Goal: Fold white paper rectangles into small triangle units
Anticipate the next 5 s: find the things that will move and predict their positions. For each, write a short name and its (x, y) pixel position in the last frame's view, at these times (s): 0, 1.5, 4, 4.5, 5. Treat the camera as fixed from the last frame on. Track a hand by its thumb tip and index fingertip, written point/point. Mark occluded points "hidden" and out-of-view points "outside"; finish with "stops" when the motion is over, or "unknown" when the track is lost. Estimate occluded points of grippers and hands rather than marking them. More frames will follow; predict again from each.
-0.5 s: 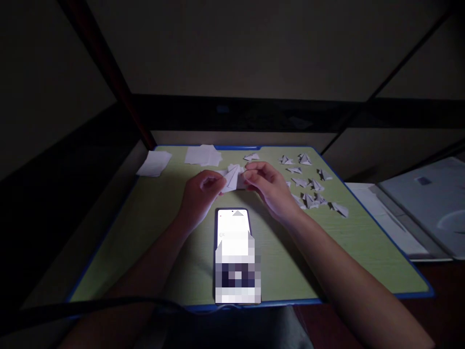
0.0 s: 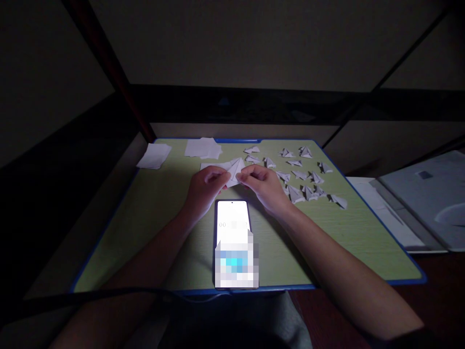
right hand: (234, 176)/(240, 178) (236, 175)/(239, 183) (241, 172)/(245, 178) stops

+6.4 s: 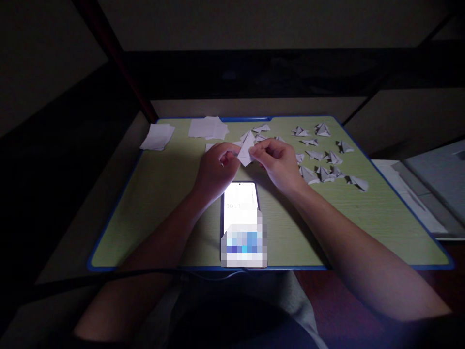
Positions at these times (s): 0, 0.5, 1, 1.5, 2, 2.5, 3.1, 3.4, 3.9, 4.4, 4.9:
right hand: (249, 150)/(253, 156) (244, 151)/(252, 157) (245, 153)/(252, 157) (246, 154)/(251, 159) (247, 156)/(251, 162) (248, 156)/(253, 160) (247, 156)/(252, 159) (247, 157)/(253, 159) (245, 156)/(254, 160) (250, 156)/(257, 150) (251, 239)/(257, 198)

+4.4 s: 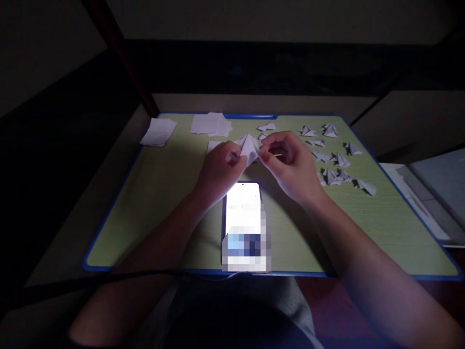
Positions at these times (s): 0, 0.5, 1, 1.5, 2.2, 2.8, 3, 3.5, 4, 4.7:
white paper piece with pointed folds: (248, 150) (248, 148) (249, 148) (247, 151) (252, 155) (250, 159) stops
left hand: (240, 160)/(239, 161) (239, 157)/(239, 158) (240, 157)/(240, 158) (244, 155)/(243, 160) (248, 160)/(247, 161) (258, 159)/(250, 166) (259, 157)/(251, 164) (261, 158)/(251, 162) (254, 154)/(251, 157) (252, 155)/(247, 160)
right hand: (256, 156)/(264, 149) (253, 242)/(261, 200) (252, 240)/(260, 200) (276, 159)/(277, 144) (260, 149)/(258, 149) (265, 145)/(260, 140) (260, 151)/(258, 149) (259, 151)/(259, 156) (258, 155)/(260, 160) (256, 149)/(257, 160)

